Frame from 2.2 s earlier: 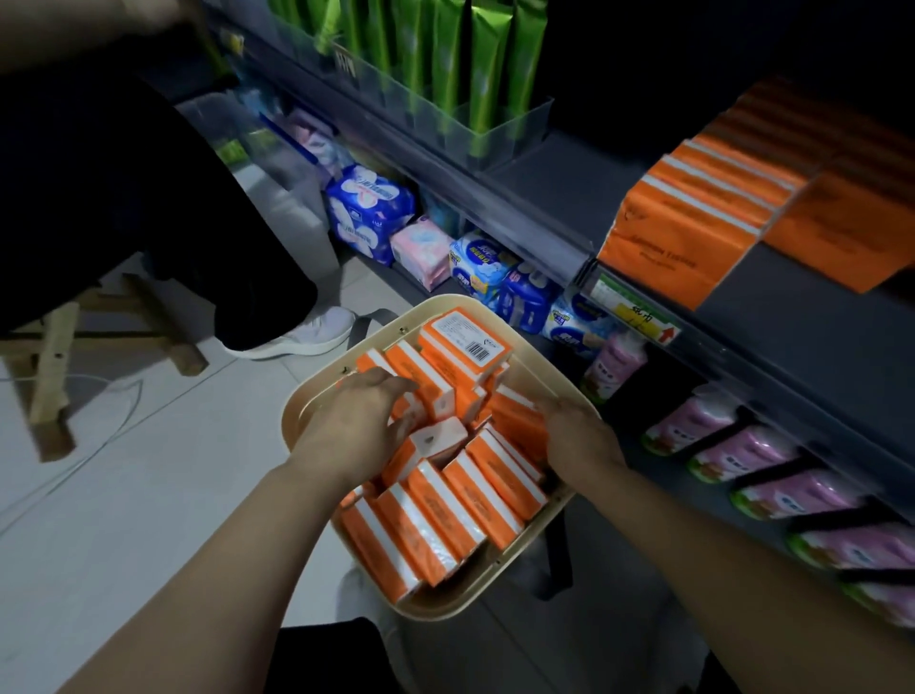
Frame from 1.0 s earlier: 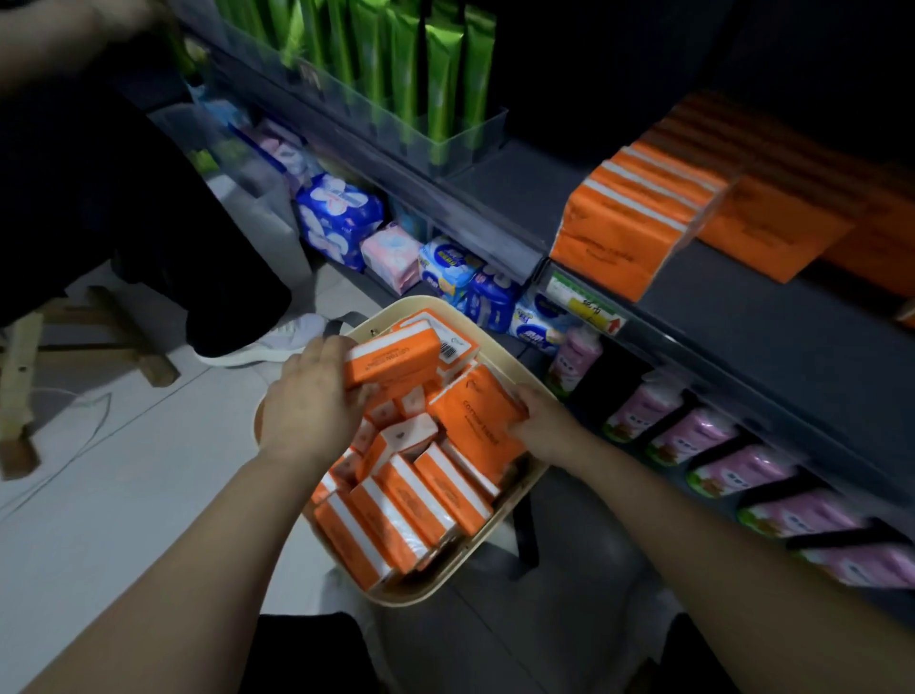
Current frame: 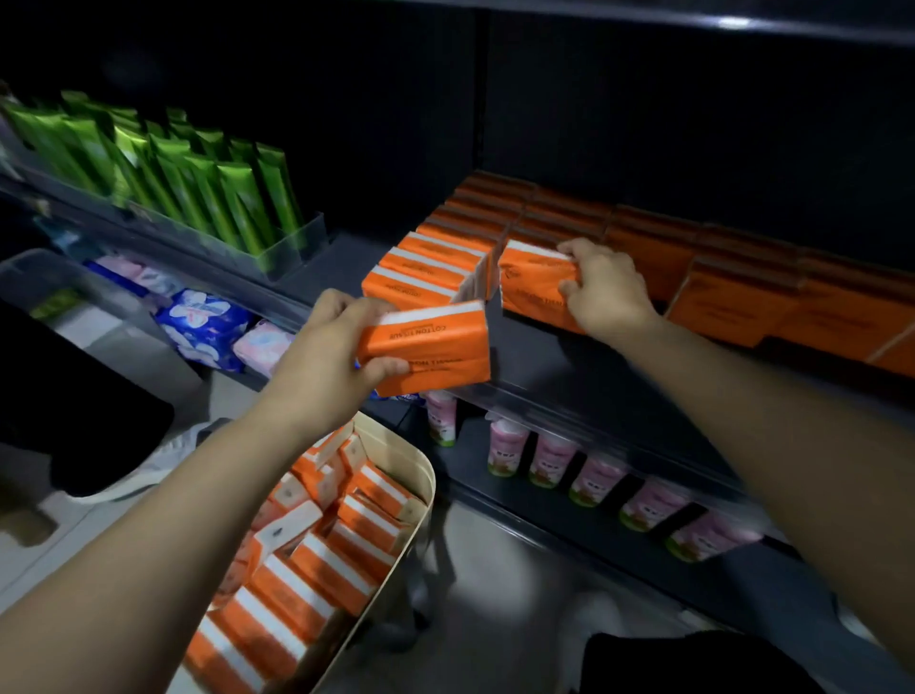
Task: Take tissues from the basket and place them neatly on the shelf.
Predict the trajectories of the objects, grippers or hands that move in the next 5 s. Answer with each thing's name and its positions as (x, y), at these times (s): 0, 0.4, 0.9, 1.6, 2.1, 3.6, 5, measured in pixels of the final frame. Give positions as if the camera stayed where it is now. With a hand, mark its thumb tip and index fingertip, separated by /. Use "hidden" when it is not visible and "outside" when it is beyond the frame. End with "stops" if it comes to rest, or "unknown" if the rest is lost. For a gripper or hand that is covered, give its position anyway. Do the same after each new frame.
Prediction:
orange tissue pack: (540, 283) (528, 285) (530, 266) stops
orange tissue pack: (427, 348) (466, 366) (509, 377) (515, 299) (513, 300) (523, 294) (523, 294)
orange tissue pack: (293, 427) (293, 427) (293, 427) (293, 427) (293, 427) (293, 427) (296, 460)
orange tissue pack: hidden hidden hidden hidden hidden (271, 526) (163, 497)
left hand: (404, 360)/(398, 301) (440, 374)/(438, 323) (495, 384)/(496, 314) (420, 346)/(428, 289) (344, 403)/(346, 346) (235, 547)/(222, 464) (155, 499)/(102, 474)
right hand: (565, 276)/(562, 238) (550, 284)/(562, 248) (525, 373)/(514, 330) (529, 290)/(538, 262) (509, 329)/(517, 301) (288, 505)/(261, 478) (316, 448)/(321, 451)

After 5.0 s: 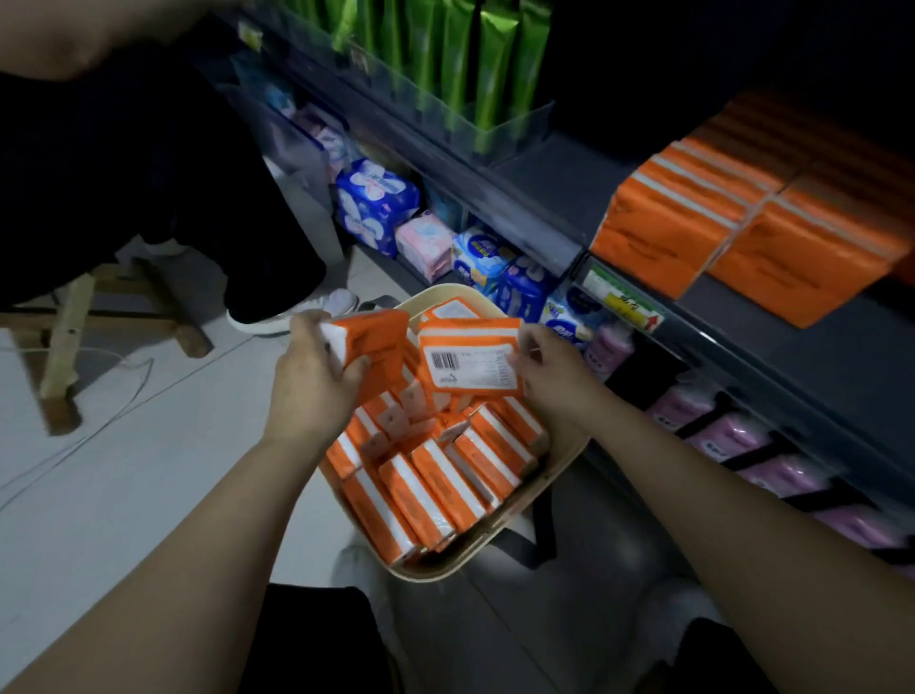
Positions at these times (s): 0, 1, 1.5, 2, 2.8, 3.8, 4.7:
orange tissue pack: (472, 358) (677, 392) (707, 427) (813, 297) (780, 253) stops
orange tissue pack: (370, 352) (559, 297) (665, 329) (608, 308) (694, 343) (741, 290) (746, 299)
left hand: (365, 351)/(326, 313) (644, 360)/(583, 268) (759, 410)/(742, 302) (652, 286)/(616, 223) (719, 332)/(697, 271) (500, 369)/(502, 319) (371, 375)/(379, 336)
right hand: (506, 352)/(520, 357) (729, 424)/(721, 340) (759, 404)/(772, 302) (855, 306)/(910, 296) (787, 336)/(813, 244) (752, 321)/(773, 259) (454, 370)/(464, 322)

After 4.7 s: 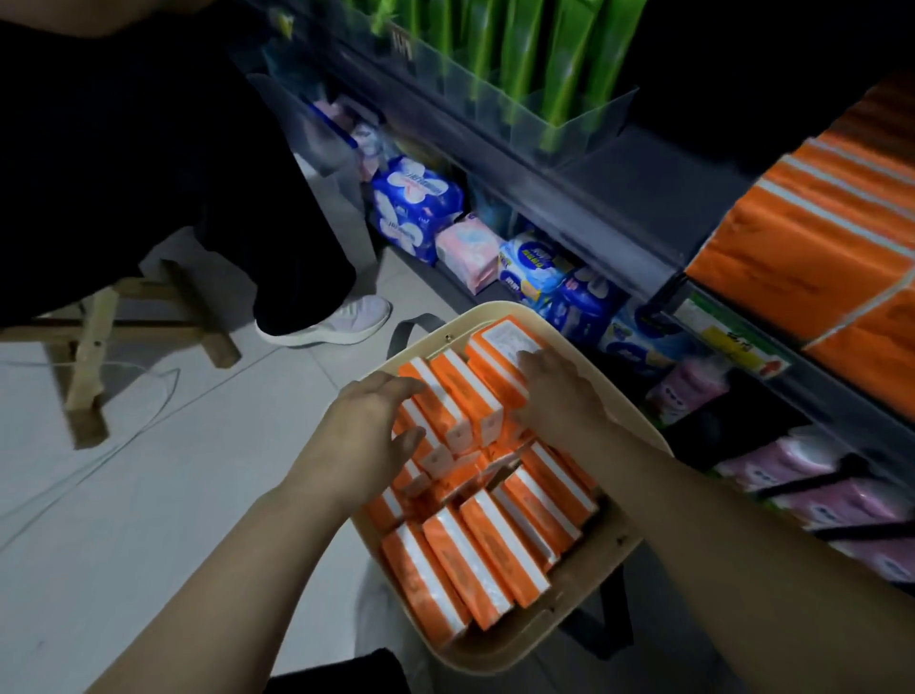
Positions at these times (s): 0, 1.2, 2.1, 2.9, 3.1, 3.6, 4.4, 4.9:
orange tissue pack: (420, 432) (428, 382) (402, 366) (757, 470) outside outside outside outside
orange tissue pack: (506, 358) (523, 380) (506, 402) outside outside outside outside outside
left hand: (418, 423)/(427, 374) (424, 403)/(406, 356) (404, 388)/(368, 352) (778, 502)/(719, 366) outside outside outside outside
right hand: (507, 405)/(519, 348) (513, 369)/(510, 339) (528, 422)/(527, 375) outside outside outside outside outside

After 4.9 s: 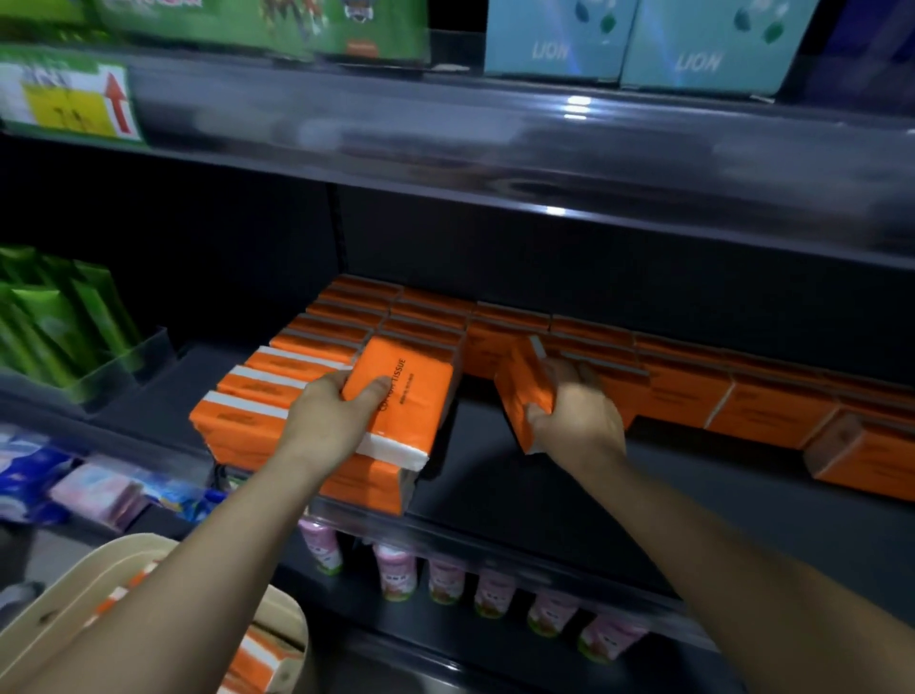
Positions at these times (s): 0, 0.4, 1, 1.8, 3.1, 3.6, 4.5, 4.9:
orange tissue pack: (400, 398) (359, 380) (336, 372) (342, 377) (492, 404) (487, 389) (490, 379) (490, 379)
orange tissue pack: (525, 391) (485, 379) (473, 383) (490, 370) (491, 356) (491, 356) hidden hidden
left hand: (387, 370)/(379, 379) (340, 350)/(335, 359) (311, 352)/(308, 355) (315, 354)/(316, 359) (417, 462)/(401, 390) (422, 462)/(400, 391) outside outside
right hand: (531, 398)/(544, 346) (490, 383)/(504, 333) (452, 378)/(470, 391) (517, 351)/(502, 329) (513, 406)/(515, 360) (504, 401)/(507, 358) outside/(113, 664) outside

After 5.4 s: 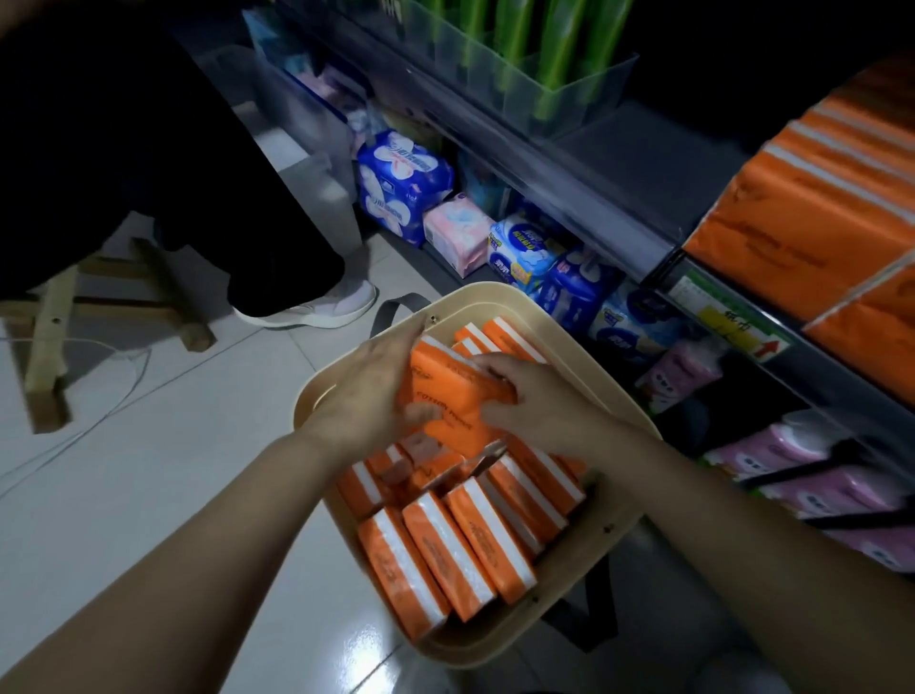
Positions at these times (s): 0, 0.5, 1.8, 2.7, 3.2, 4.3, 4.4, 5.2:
orange tissue pack: (457, 395) (397, 378) (898, 456) outside outside outside outside outside
orange tissue pack: (469, 352) (486, 378) outside outside outside outside outside hidden
left hand: (441, 408)/(421, 302) (395, 384)/(361, 313) outside outside outside (881, 398)/outside (800, 422)/outside (394, 504)/(403, 451)
right hand: (477, 407)/(461, 367) (493, 401)/(510, 361) outside outside outside outside outside (534, 494)/(535, 433)

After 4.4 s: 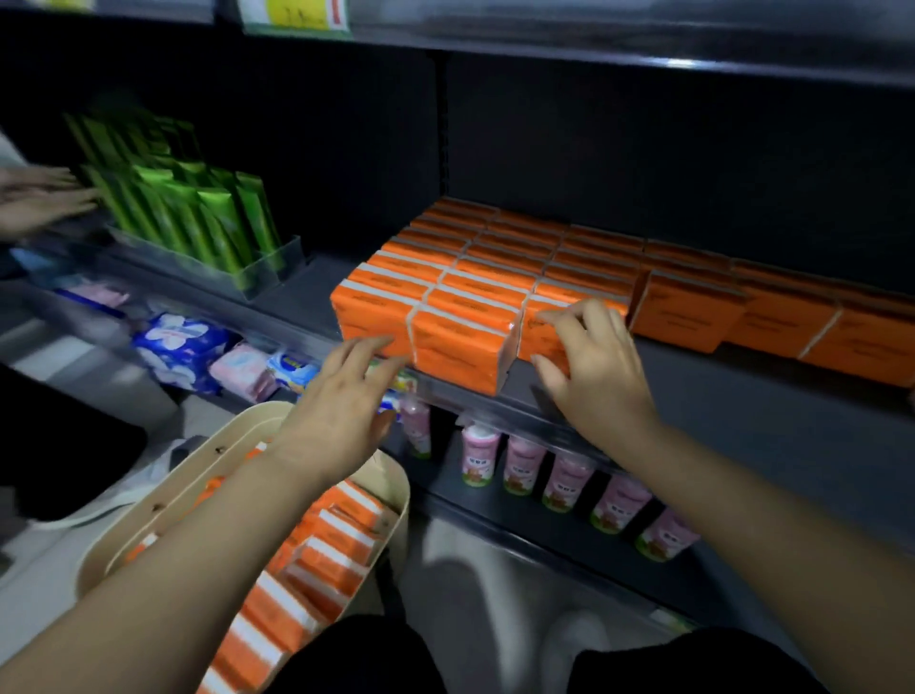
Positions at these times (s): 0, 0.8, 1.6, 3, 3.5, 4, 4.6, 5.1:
orange tissue pack: (327, 568) (327, 568) (313, 579) (574, 387) (552, 357) (562, 336) stops
orange tissue pack: (272, 612) (272, 612) (256, 632) (427, 462) (478, 426) (553, 424) (542, 372) (543, 376)
left hand: (380, 427)/(402, 360) (148, 613)/(159, 568) (221, 634)/(249, 555) (414, 441)/(400, 398) (468, 414)/(453, 374) (550, 412)/(538, 353) (467, 378)/(480, 322) (462, 387)/(476, 319)
right hand: (540, 363)/(541, 319) (270, 551)/(275, 506) (307, 592)/(307, 552) (601, 385)/(605, 332) (570, 360)/(567, 325) (562, 442)/(553, 368) (561, 391)/(568, 340) (565, 406)/(571, 349)

